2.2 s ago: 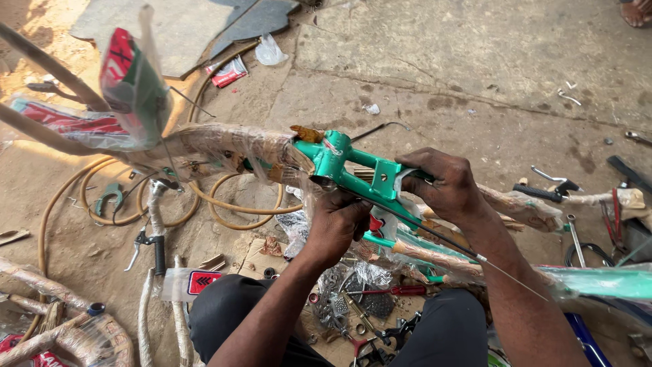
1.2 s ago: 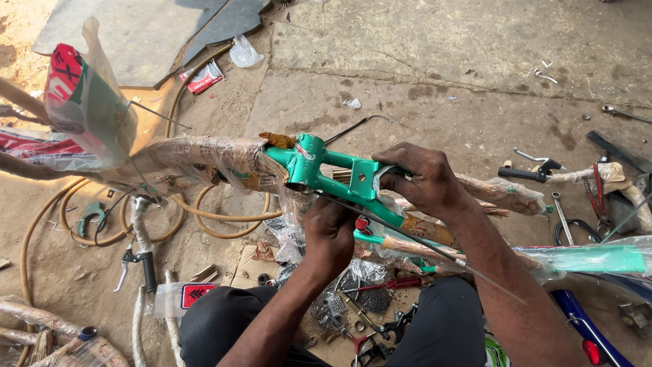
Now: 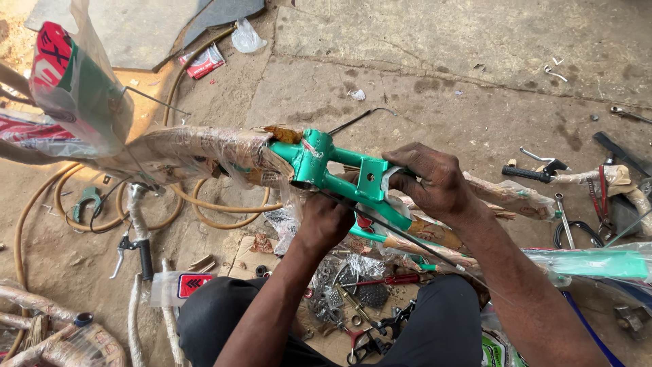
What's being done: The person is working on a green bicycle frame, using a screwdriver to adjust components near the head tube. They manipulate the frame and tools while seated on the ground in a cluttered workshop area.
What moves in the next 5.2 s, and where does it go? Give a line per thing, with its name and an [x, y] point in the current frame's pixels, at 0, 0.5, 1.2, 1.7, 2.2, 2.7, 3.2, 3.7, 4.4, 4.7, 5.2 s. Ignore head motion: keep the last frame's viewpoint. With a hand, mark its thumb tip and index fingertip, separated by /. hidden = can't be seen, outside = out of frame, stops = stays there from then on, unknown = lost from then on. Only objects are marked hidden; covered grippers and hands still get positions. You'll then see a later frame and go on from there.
left hand: [351, 196]/[365, 182] [361, 196]/[365, 175] [362, 202]/[371, 192] [365, 199]/[370, 197] [366, 210]/[370, 201] [358, 189]/[366, 173] [367, 184]/[364, 170] [362, 206]/[363, 202] [358, 202]/[366, 198] [355, 205]/[362, 200] [361, 201]/[369, 199]

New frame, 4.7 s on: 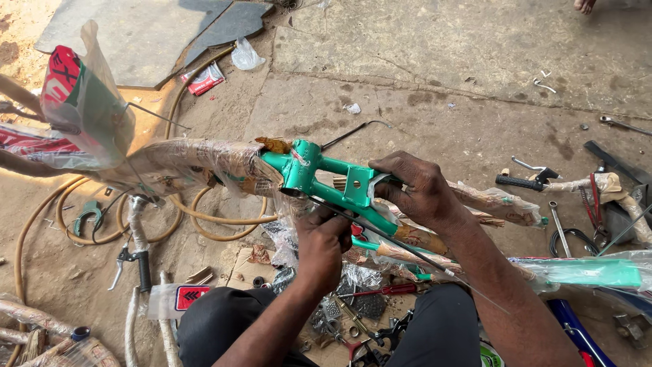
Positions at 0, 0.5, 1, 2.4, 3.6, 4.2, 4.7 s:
green bicycle frame: [300, 171] [297, 174] [296, 175] [300, 164] [323, 169] [354, 181] [322, 180]
left hand: [347, 213]/[353, 208] [353, 210]/[360, 207] [341, 207]/[349, 202] [362, 215]/[350, 210] [372, 220]/[358, 218] [362, 239]/[351, 238] [356, 246]/[358, 233]
right hand: [372, 192]/[371, 166] [374, 191]/[374, 164] [375, 190]/[377, 165] [421, 240]/[440, 218] [419, 242]/[439, 218] [439, 263]/[464, 244] [439, 290]/[461, 282]

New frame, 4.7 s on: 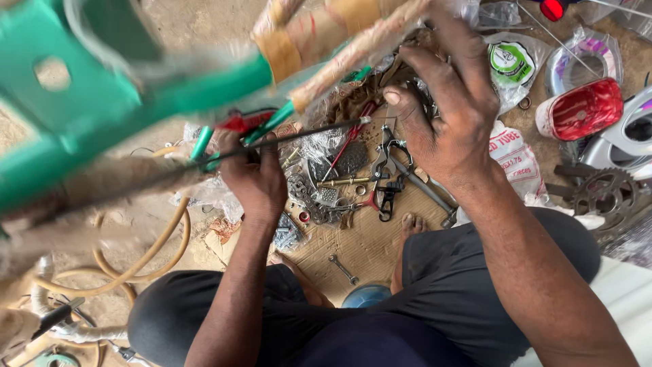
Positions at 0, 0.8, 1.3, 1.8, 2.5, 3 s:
green bicycle frame: [20, 153] outside stops
red-handled screwdriver: [354, 135] [354, 135] [367, 126] [449, 124] [389, 125] [421, 172]
left hand: [267, 135]/[253, 120] [337, 184]/[338, 171] [348, 157]/[350, 142] [379, 126]/[360, 123] [404, 137]/[406, 133] [423, 202]/[421, 188]
right hand: [390, 93]/[406, 55] [319, 137]/[314, 143] [310, 156]/[318, 126] [431, 179]/[432, 147] [372, 203]/[377, 196] [502, 135]/[520, 96]

